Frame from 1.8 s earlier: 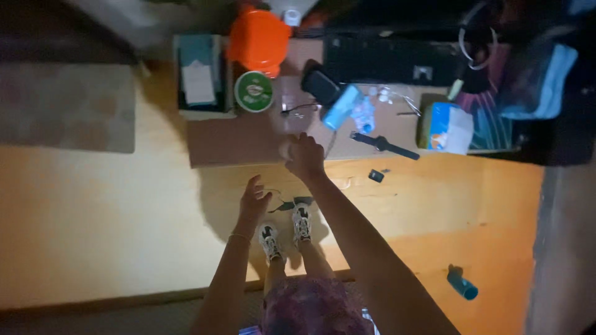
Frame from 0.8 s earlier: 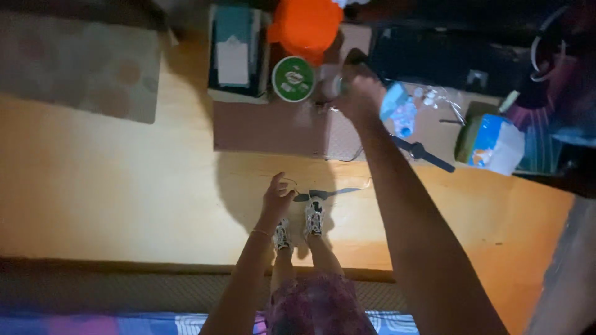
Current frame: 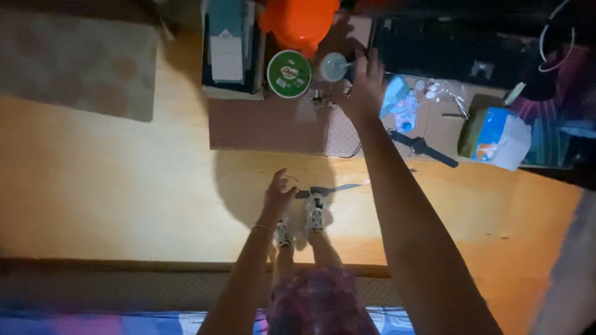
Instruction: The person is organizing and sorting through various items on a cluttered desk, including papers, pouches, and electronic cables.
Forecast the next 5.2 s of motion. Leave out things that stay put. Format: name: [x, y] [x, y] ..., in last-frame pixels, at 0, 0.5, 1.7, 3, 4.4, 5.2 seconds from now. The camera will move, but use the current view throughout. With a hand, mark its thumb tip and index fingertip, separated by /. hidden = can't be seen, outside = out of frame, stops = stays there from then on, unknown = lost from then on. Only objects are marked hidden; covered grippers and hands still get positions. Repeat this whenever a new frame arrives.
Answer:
blue tissue pack: [495, 138] [495, 138] [495, 138] [528, 120] [567, 88] [567, 88]
left hand: [297, 188]/[286, 169] [336, 185]/[332, 148] [457, 180]/[443, 147] [519, 144]/[510, 128] [425, 161]/[409, 152] [418, 171]/[407, 156]
right hand: [332, 86]/[361, 47] [377, 156]/[417, 113] [519, 195]/[560, 168] [512, 141]/[522, 119] [436, 155]/[437, 135] [411, 155]/[404, 149]

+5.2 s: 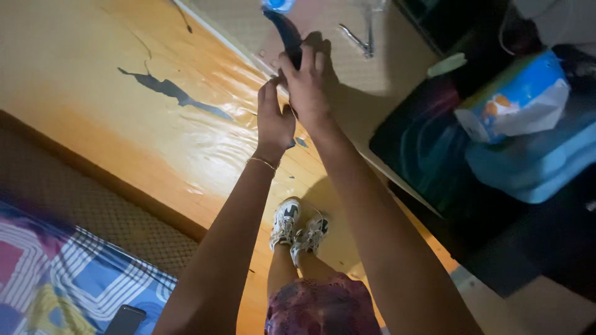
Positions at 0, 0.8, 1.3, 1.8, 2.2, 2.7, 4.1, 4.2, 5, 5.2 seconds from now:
black wristwatch: [294, 51] [434, 137] [434, 138] [435, 128] hidden hidden hidden hidden hidden hidden
clear plastic wrapper: [372, 5] [372, 5] [372, 5] [372, 5] [372, 5] [372, 5] outside outside [139, 10] hidden
thin black cable: [181, 13] [181, 13] [181, 13] [181, 13] [181, 13] [181, 13] [181, 13] [181, 13] [181, 13] outside
left hand: [287, 110]/[281, 75] [408, 140]/[418, 127] [405, 114]/[402, 109] [371, 113]/[365, 109] [325, 112]/[312, 93] [286, 94]/[270, 71] [286, 15]/outside [273, 4]/outside [165, 13]/[163, 20] outside
right hand: [287, 77]/[280, 55] [429, 156]/[454, 128] [438, 162]/[454, 135] [442, 149]/[450, 129] [400, 132]/[411, 98] [359, 82]/[367, 39] outside outside outside [217, 1]/outside

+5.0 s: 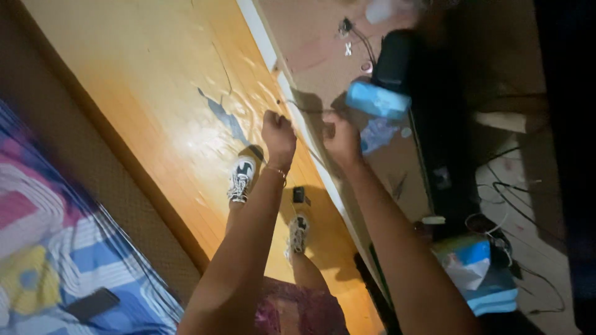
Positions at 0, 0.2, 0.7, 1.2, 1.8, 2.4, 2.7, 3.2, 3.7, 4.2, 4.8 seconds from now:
thin black cable: [309, 110] [306, 114] [327, 72] [363, 9] [353, 24] [347, 39] [347, 28] [332, 44] [344, 57] [347, 56] [354, 57]
left hand: [284, 116]/[282, 120] [292, 101]/[287, 96] [319, 87]/[327, 76] outside [327, 66]/[330, 60] [348, 101]/[360, 95] [360, 96]/[365, 73] [357, 96]/[356, 94] [355, 90]/[357, 88] [340, 83]/[341, 78] outside/[354, 5]
right hand: [322, 127]/[323, 117] [318, 119]/[323, 109] [335, 79]/[331, 66] [329, 51]/[330, 55] [395, 58]/[391, 75] [388, 57]/[388, 82] [387, 63]/[392, 78] [382, 69]/[387, 74] [359, 98]/[367, 89] [364, 89]/[376, 87] [342, 105]/[352, 106]

